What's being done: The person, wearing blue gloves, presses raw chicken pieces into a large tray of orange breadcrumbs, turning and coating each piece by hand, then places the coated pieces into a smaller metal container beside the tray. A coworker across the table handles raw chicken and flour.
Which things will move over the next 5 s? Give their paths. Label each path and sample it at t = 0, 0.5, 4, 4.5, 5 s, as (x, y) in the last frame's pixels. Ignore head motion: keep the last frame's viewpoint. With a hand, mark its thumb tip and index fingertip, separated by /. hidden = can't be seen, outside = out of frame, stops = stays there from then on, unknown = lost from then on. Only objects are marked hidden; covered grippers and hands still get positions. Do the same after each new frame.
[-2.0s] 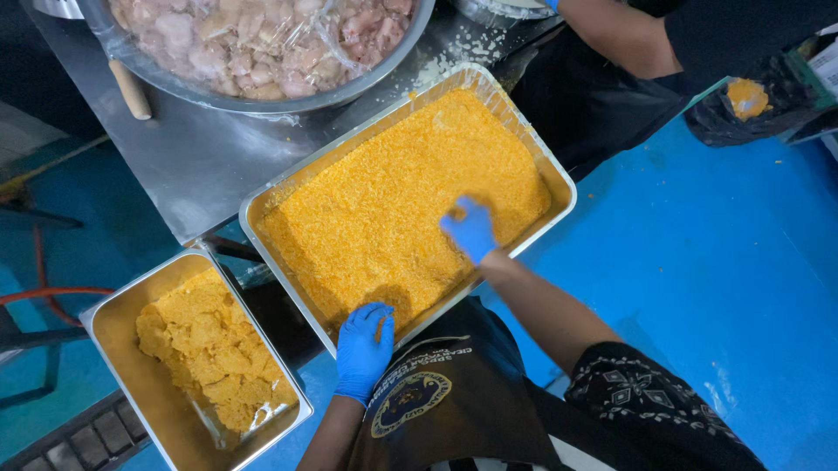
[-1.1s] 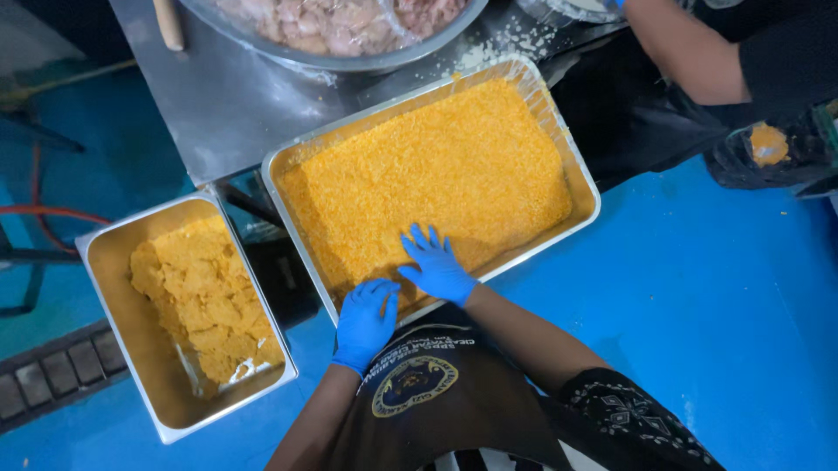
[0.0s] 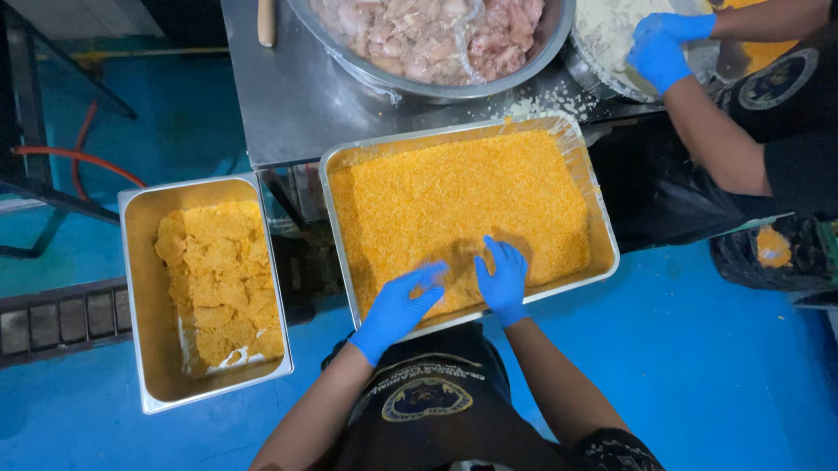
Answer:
orange breadcrumbs: (461, 220) (461, 220) (461, 220) (458, 256) (475, 211)
left hand: (445, 291)/(447, 263) outside unknown
right hand: (476, 259)/(486, 236) (475, 260)/(477, 249) (482, 263)/(484, 248) (421, 291)/(454, 239) (471, 228)/(471, 220)

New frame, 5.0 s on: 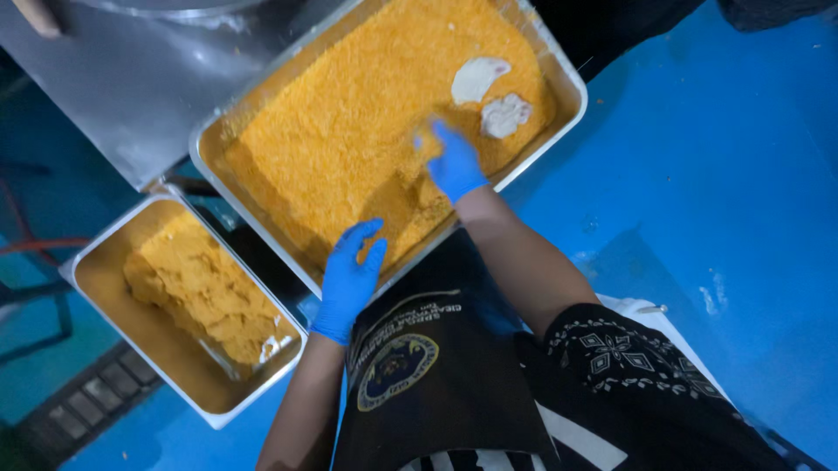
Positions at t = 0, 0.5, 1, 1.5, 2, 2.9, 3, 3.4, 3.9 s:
left hand: (385, 242)/(379, 220) (405, 201)/(392, 180) (383, 236)/(379, 216) (373, 259)/(370, 241) (370, 256)/(367, 240) (370, 255)/(368, 247) stops
right hand: (420, 129)/(419, 118) (404, 165)/(412, 162) (507, 69)/(517, 70) (522, 41)/(514, 51) (405, 216)/(402, 192) (484, 127)/(482, 114) (441, 172)/(447, 148) (398, 217)/(391, 194) (455, 174)/(451, 171)

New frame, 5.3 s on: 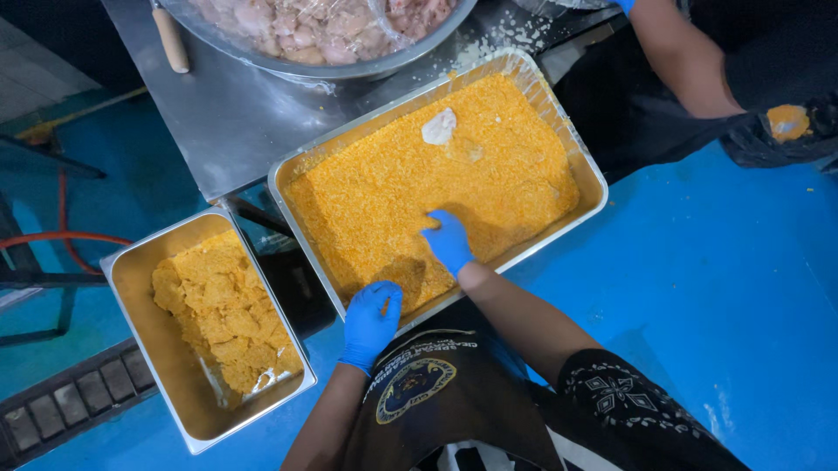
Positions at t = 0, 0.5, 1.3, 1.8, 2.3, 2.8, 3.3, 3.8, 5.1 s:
left hand: (398, 295)/(398, 291) (400, 295)/(400, 292) (404, 297)/(403, 293) (406, 301)/(404, 299) (406, 295)/(404, 287) (388, 202)/(349, 165) (450, 280)/(446, 233) (399, 284)/(385, 245) (410, 286)/(398, 250)
right hand: (416, 222)/(421, 204) (393, 207)/(401, 169) (479, 132)/(476, 125) (356, 197)/(357, 153) (439, 233)/(433, 213) (484, 221)/(487, 207) (473, 230)/(474, 214) (401, 273)/(410, 233) (505, 216)/(496, 212)

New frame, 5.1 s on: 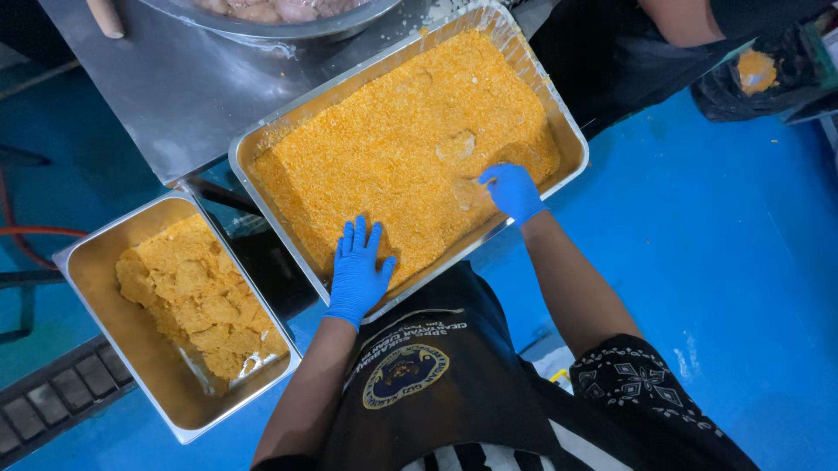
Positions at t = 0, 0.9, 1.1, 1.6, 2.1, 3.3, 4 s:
left hand: (393, 261)/(378, 225) (391, 261)/(377, 225) (392, 260)/(378, 225) (393, 261)/(380, 227) (384, 259)/(373, 230) (374, 254)/(371, 246) (366, 252)/(366, 244)
right hand: (486, 183)/(477, 180) (409, 223)/(404, 210) (449, 151)/(440, 142) (478, 170)/(472, 164) (386, 260)/(381, 232) (412, 233)/(414, 230) (416, 233)/(422, 232)

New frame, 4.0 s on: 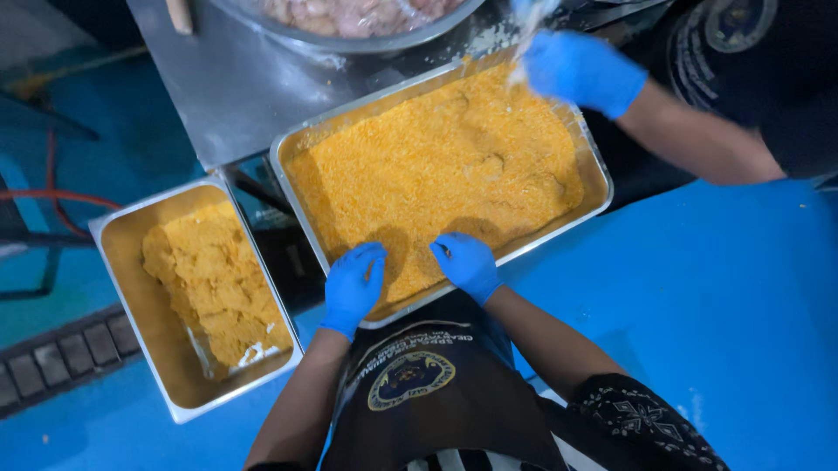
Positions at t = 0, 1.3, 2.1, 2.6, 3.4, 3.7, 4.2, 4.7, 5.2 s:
left hand: (381, 260)/(382, 252) (394, 259)/(392, 257) (401, 271)/(394, 278) (398, 274)/(393, 278) (399, 270)/(396, 272) (399, 271)/(397, 276) (403, 279)/(393, 288) (400, 273)/(390, 284) (401, 269)/(391, 279)
right hand: (432, 248)/(438, 248) (447, 146)/(441, 136) (325, 194)/(324, 149) (334, 210)/(333, 192) (428, 94)/(430, 91) (444, 137)/(447, 137) (356, 245)/(359, 190) (351, 189)/(348, 169) (432, 99)/(430, 83)

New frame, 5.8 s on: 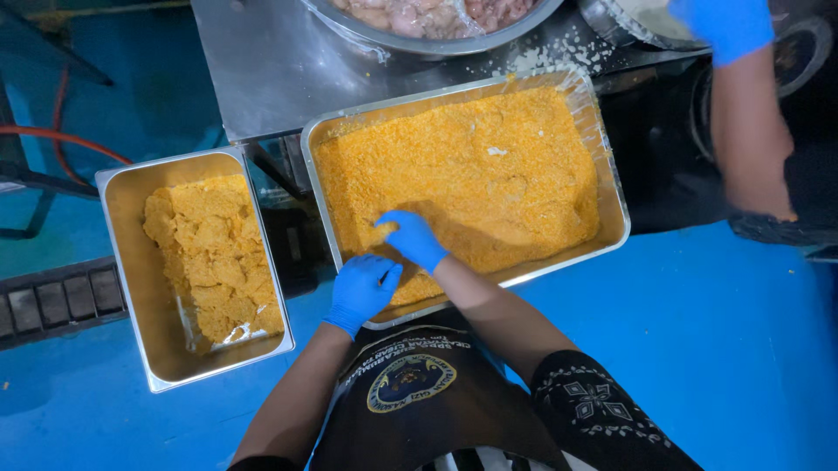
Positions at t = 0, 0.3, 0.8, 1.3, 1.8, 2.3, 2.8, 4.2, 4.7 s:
left hand: (399, 270)/(390, 277) (398, 268)/(391, 273) (388, 266)/(382, 273) (385, 265)/(380, 269) (393, 262)/(382, 273) (392, 261)/(387, 261) stops
right hand: (383, 231)/(376, 215) (450, 190)/(451, 184) (385, 281)/(378, 241) (369, 259)/(366, 248) (442, 170)/(455, 172) (399, 261)/(396, 232) (442, 262)/(432, 251) (467, 254)/(460, 239) (463, 248)/(459, 233)

